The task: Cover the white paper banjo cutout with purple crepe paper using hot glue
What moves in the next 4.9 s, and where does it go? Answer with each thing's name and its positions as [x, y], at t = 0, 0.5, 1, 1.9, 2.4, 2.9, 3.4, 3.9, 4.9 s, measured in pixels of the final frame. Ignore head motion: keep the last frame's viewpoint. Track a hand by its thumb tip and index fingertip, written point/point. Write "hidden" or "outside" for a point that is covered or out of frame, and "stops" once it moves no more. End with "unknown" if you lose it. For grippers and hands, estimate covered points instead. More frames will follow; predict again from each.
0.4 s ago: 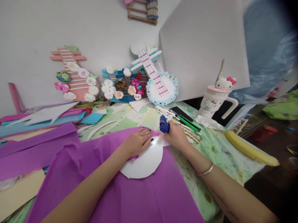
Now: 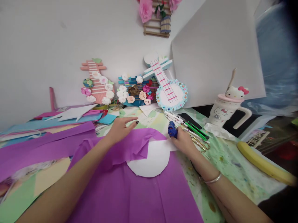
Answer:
purple crepe paper sheet: [125, 180] [125, 185] [123, 183] [129, 184] [129, 183] [129, 184] [129, 187] [131, 187] [128, 193]
left hand: [137, 123]/[139, 120] [119, 157]/[131, 141] [114, 133]/[123, 124] [137, 140]/[141, 142] [130, 140]/[140, 131] [157, 150]/[158, 137] [145, 160]/[145, 143] [140, 151]/[141, 143] [143, 130]/[139, 132]

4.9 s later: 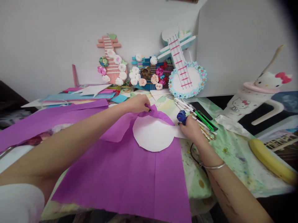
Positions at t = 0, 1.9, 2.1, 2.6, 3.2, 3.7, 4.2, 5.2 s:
purple crepe paper sheet: [130, 156] [129, 150] [128, 147] [128, 149] [131, 149] [131, 152] [133, 147] [131, 151]
blue hot glue gun: [182, 118] hidden [184, 117] [186, 117] [186, 118] [186, 119] [188, 118] [190, 115]
left hand: [149, 110]/[145, 112] [122, 113]/[126, 114] [108, 108]/[113, 109] [93, 99]/[105, 95] [102, 107]/[106, 106] [95, 105]/[99, 101] [98, 93]/[101, 93] [143, 114]/[146, 109]

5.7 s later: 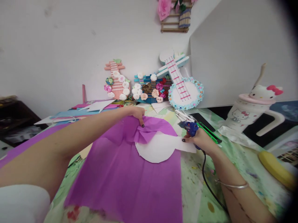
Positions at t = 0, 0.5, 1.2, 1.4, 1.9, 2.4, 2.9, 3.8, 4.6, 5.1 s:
purple crepe paper sheet: [131, 162] [130, 145] [127, 139] [127, 140] [132, 141] [133, 139] [138, 139] [128, 146] [136, 159] [139, 156]
white paper banjo cutout: [159, 146] [153, 137] [156, 156] [156, 160] [155, 169] [154, 170] [163, 159] [152, 165] [167, 170] [175, 174]
blue hot glue gun: [191, 129] [185, 130] [171, 139] [175, 136] [176, 125] [185, 120] [200, 113] [177, 127] [180, 129] [183, 128]
left hand: [144, 127]/[140, 122] [151, 114]/[150, 111] [157, 131]/[158, 131] [157, 136]/[158, 136] [156, 141]/[159, 142] [158, 142]/[160, 142] [142, 111]/[154, 102] [117, 115]/[120, 111] [128, 128]/[129, 126] [117, 117]/[124, 117]
right hand: [184, 139]/[187, 137] [176, 140]/[179, 139] [166, 149]/[169, 145] [171, 144]/[173, 141] [167, 129]/[172, 130] unknown

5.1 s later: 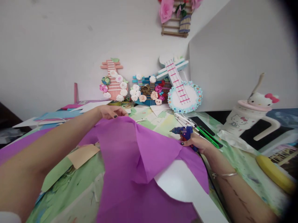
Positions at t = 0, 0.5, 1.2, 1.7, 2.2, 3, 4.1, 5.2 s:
purple crepe paper sheet: [142, 164] [142, 162] [143, 140] [146, 135] [145, 136] [146, 136] [144, 133] [140, 125]
white paper banjo cutout: [182, 184] [175, 181] [159, 160] [151, 156] [152, 154] [143, 150] [146, 152] [131, 148]
blue hot glue gun: [185, 133] [187, 133] [187, 131] [184, 133] [189, 134] [178, 141] [187, 134] [244, 183]
left hand: [117, 121]/[124, 121] [116, 114]/[114, 110] [112, 104]/[105, 106] [126, 152]/[127, 159] [134, 151]/[138, 153] [138, 140]/[142, 143] [129, 145]/[128, 151] [135, 156]/[136, 152]
right hand: [183, 145]/[182, 139] [183, 144]/[183, 139] [180, 140]/[184, 137] [179, 143]/[181, 139] [182, 144]/[185, 139] [170, 152]/[174, 149] [183, 141]/[187, 137] [185, 158]/[185, 153]

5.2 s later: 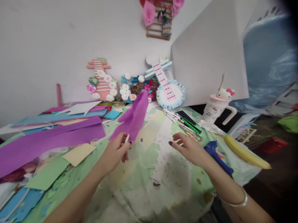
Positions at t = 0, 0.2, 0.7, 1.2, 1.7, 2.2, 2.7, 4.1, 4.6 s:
purple crepe paper sheet: [134, 119] [117, 104] [132, 115] [134, 117] [134, 117] [136, 117] [147, 118] [162, 161] [161, 161]
white paper banjo cutout: [127, 139] [123, 143] [129, 150] [127, 149] [127, 150] [127, 151] [127, 153] hidden hidden
left hand: [132, 144]/[132, 142] [126, 138]/[131, 136] [133, 149]/[131, 141] [123, 134]/[132, 140] [130, 136]/[131, 140] [132, 136]/[131, 141] [133, 140]/[132, 145] [125, 169]/[127, 169] [122, 169]/[126, 170]
right hand: [171, 142]/[172, 139] [151, 129]/[151, 131] [155, 125]/[157, 122] [156, 127]/[162, 121] [155, 128]/[160, 122] [162, 117]/[163, 118] [184, 108]/[197, 102] [130, 103]/[145, 105] [141, 103]/[155, 97]

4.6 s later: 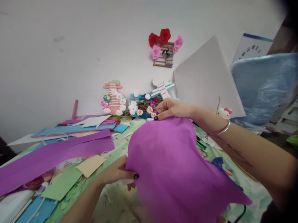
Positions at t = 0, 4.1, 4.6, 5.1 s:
purple crepe paper sheet: [173, 168] [186, 150] [187, 148] [149, 126]
white paper banjo cutout: hidden [140, 173] [139, 173] [129, 159]
left hand: [138, 177]/[140, 179] [148, 158]/[141, 146] [145, 159]/[141, 148] [132, 146]/[127, 142]

